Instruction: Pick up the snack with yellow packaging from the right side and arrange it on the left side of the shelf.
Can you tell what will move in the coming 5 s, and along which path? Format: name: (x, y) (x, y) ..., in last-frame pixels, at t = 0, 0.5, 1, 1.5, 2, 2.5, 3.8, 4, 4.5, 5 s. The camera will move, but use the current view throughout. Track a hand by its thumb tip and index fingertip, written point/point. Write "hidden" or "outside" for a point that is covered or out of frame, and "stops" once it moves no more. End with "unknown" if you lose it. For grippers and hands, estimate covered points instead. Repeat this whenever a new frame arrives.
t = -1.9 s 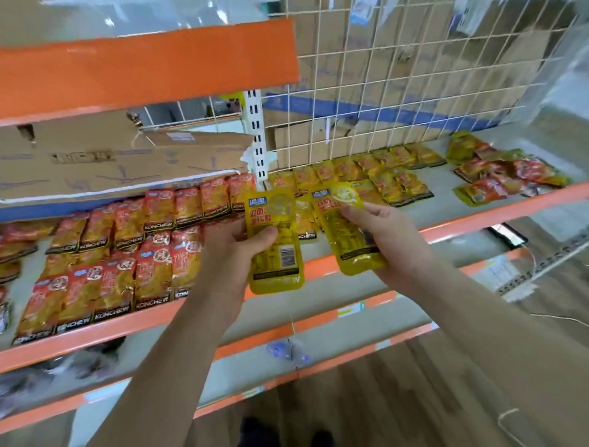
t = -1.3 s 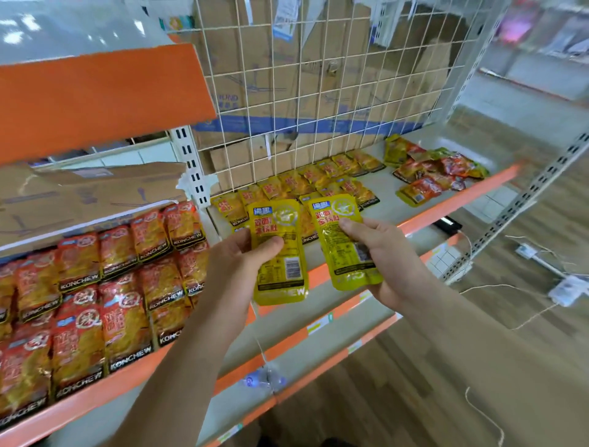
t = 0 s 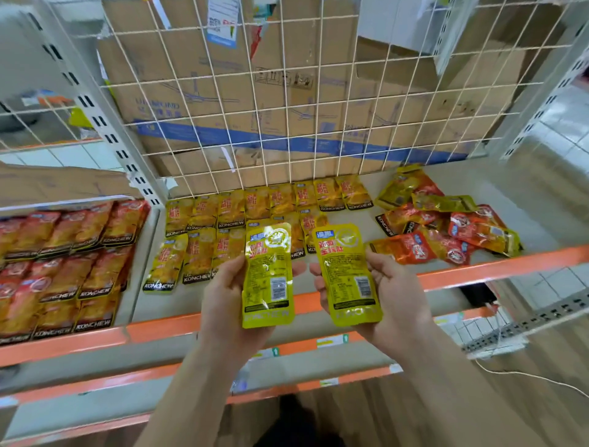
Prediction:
yellow snack packet: (268, 275) (289, 244) (308, 240) (341, 222) (351, 220) (346, 228) stops
yellow snack packet: (346, 275) (358, 251) (354, 235) (392, 214) (384, 217) (369, 223) (364, 222) stops
left hand: (250, 252)/(290, 252) (285, 218)/(316, 231) (302, 235)/(306, 241) (331, 217)/(335, 222) (340, 210)/(342, 221) (336, 222)/(324, 215) (352, 240)/(335, 217) stops
right hand: (358, 252)/(315, 259) (364, 232)/(324, 237) (351, 219)/(340, 221) (394, 207)/(392, 200) (389, 205)/(393, 210) (374, 209)/(374, 202) (369, 222)/(362, 211) (369, 222)/(364, 210) (367, 223)/(363, 208) (367, 222)/(366, 212)

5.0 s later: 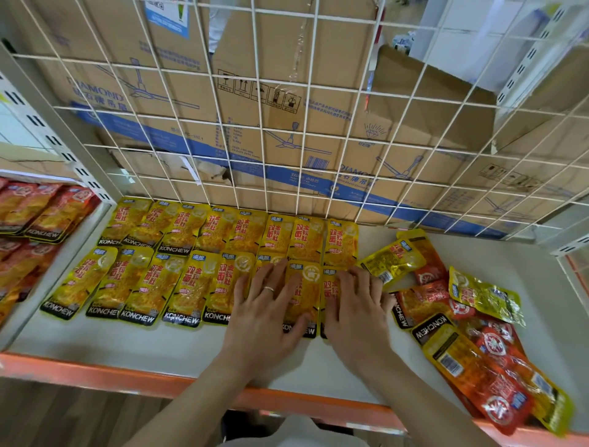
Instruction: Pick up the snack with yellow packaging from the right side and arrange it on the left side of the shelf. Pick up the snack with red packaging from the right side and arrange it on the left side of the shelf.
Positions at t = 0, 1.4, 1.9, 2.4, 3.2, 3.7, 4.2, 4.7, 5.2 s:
left hand: (305, 315)/(295, 278) (301, 311)/(292, 277) (197, 299)/(191, 270) (113, 298)/(104, 267) (118, 283)/(113, 252) (123, 239)/(133, 218) (141, 249)/(164, 229) (164, 271)/(181, 246) (216, 269)/(229, 243)
right hand: (334, 298)/(341, 280) (329, 315)/(332, 286) (235, 313)/(241, 277) (163, 326)/(176, 292) (159, 329)/(172, 292) (160, 326)/(174, 292) (159, 326)/(173, 293) (175, 309)/(202, 279) (226, 291)/(248, 255)

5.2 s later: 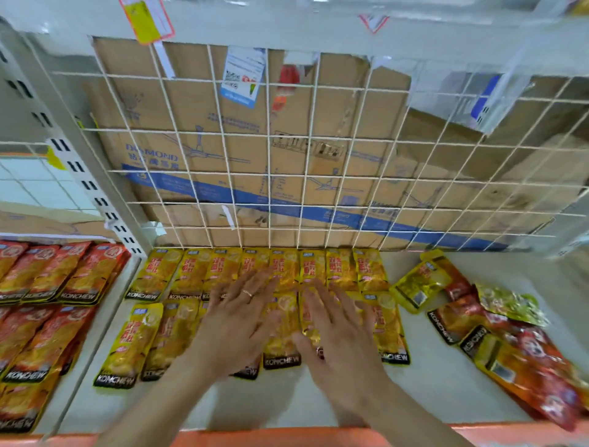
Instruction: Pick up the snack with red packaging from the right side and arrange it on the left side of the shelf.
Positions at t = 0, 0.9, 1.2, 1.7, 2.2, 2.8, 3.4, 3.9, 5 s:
red snack packet: (525, 380) (525, 380) (522, 371) (497, 312) (433, 318) outside outside outside outside
red snack packet: (552, 361) (552, 361) (567, 375) (587, 331) (532, 318) outside outside outside outside
left hand: (278, 310)/(278, 283) (556, 400)/(530, 337) (565, 376)/(523, 322) (524, 314)/(517, 313) (480, 320)/(445, 307) outside outside outside unknown
right hand: (296, 329)/(304, 292) (557, 349)/(549, 326) (561, 356)/(564, 345) outside/(584, 328) (531, 307)/(530, 305) (302, 429)/(276, 444) outside outside unknown

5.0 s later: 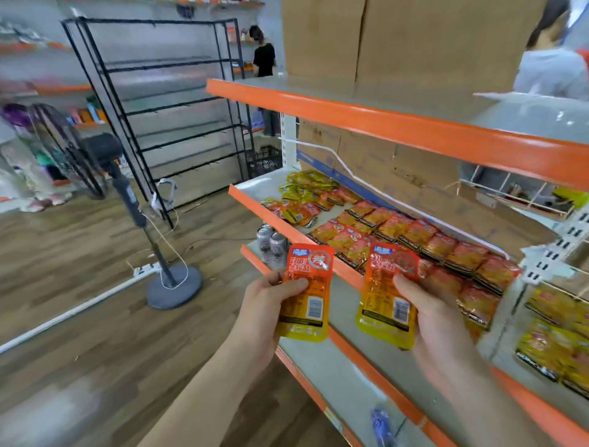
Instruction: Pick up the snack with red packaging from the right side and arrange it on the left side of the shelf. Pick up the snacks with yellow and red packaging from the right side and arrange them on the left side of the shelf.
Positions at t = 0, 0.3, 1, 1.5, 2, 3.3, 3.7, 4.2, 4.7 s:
red snack packet: (306, 292) (292, 273) (271, 218) (252, 182) (238, 165) (320, 190) (327, 196) (339, 197) (346, 201)
red snack packet: (389, 294) (363, 277) (321, 229) (306, 191) (281, 171) (353, 213) (361, 219) (373, 219) (375, 218)
left hand: (308, 284)/(309, 275) (297, 272)/(298, 267) (274, 224)/(277, 222) (258, 194)/(274, 189) (243, 172)/(264, 173) (323, 207)/(325, 199) (335, 210)/(336, 204) (344, 213)/(350, 206) (351, 212)/(354, 206)
right hand: (390, 276)/(382, 267) (363, 261)/(358, 257) (321, 223)/(315, 217) (319, 176)/(300, 177) (292, 165)/(265, 166) (357, 214)/(353, 218) (367, 222)/(361, 224) (376, 217)/(387, 213) (379, 216)/(389, 213)

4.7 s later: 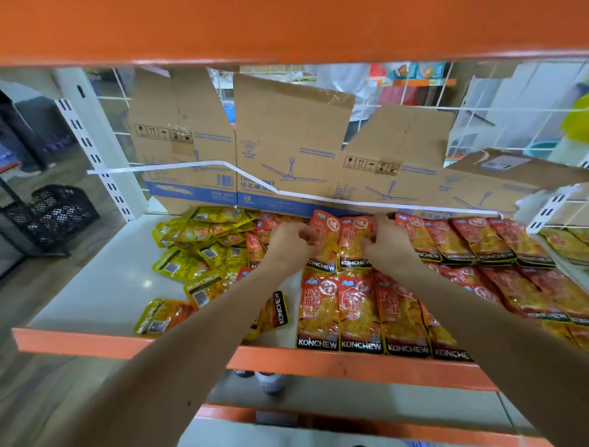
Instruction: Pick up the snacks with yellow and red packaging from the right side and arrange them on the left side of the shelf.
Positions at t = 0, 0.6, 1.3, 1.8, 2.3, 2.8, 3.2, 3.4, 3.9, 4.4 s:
red snack packet: (323, 241) (322, 240) (305, 237) (305, 237) (305, 237) (305, 237) (305, 237) (305, 237) hidden hidden
red snack packet: (356, 241) (352, 240) (351, 234) (351, 229) (351, 229) (351, 229) (351, 229) (351, 229) hidden hidden
yellow snack packet: (180, 265) (180, 265) (180, 265) (178, 262) (175, 259) (172, 255) (183, 259) (192, 253) (194, 248) (254, 283)
red snack packet: (255, 245) (255, 245) (255, 245) (255, 245) (255, 245) (259, 251) (255, 249) (263, 232) (279, 215) (435, 221)
left hand: (320, 250)/(316, 238) (329, 248)/(320, 232) (259, 238)/(254, 218) (187, 263)/(176, 234) (188, 247)/(198, 231) (171, 262)/(159, 272) (180, 274)/(166, 266) (186, 280)/(177, 275) (205, 278)/(184, 269) (233, 262)/(236, 251)
right hand: (365, 237)/(370, 225) (350, 251)/(357, 228) (298, 229)/(299, 209) (239, 246)/(240, 239) (258, 273)/(258, 258) (261, 279)/(284, 239) (260, 275)/(275, 236) (270, 252)/(278, 246) (273, 221)/(272, 224) (382, 225)/(360, 223)

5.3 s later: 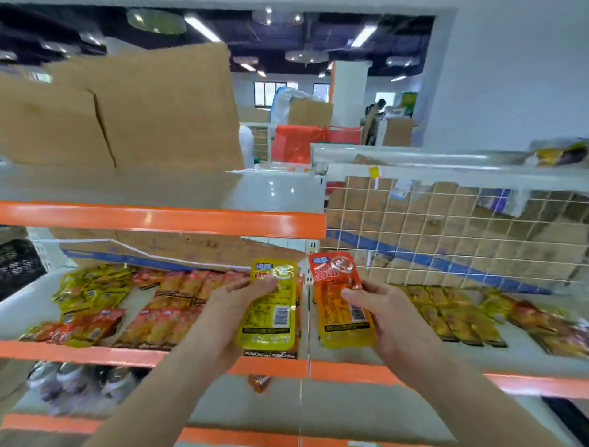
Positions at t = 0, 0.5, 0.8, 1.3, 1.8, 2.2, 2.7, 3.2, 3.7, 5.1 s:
yellow snack packet: (270, 304) (434, 306) (455, 304) (435, 294) (400, 296) (412, 305) (455, 297) (487, 325) (487, 340) (536, 344)
red snack packet: (341, 300) (497, 306) (523, 310) (508, 303) (467, 302) (468, 309) (507, 299) (522, 305) (519, 317) (406, 306)
left hand: (281, 285)/(286, 283) (438, 284)/(447, 286) (460, 283)/(474, 288) (429, 263)/(451, 275) (410, 274)/(416, 280) (413, 302)/(403, 276) (456, 287)/(448, 280) (485, 313)/(481, 310) (491, 327)/(482, 328) (381, 314)/(363, 276)
right hand: (339, 293)/(330, 287) (505, 295)/(484, 291) (529, 292)/(518, 291) (521, 286)/(489, 286) (467, 298)/(462, 286) (470, 307)/(466, 297) (512, 292)/(505, 290) (525, 300)/(523, 296) (523, 310)/(518, 307) (418, 305)/(421, 298)

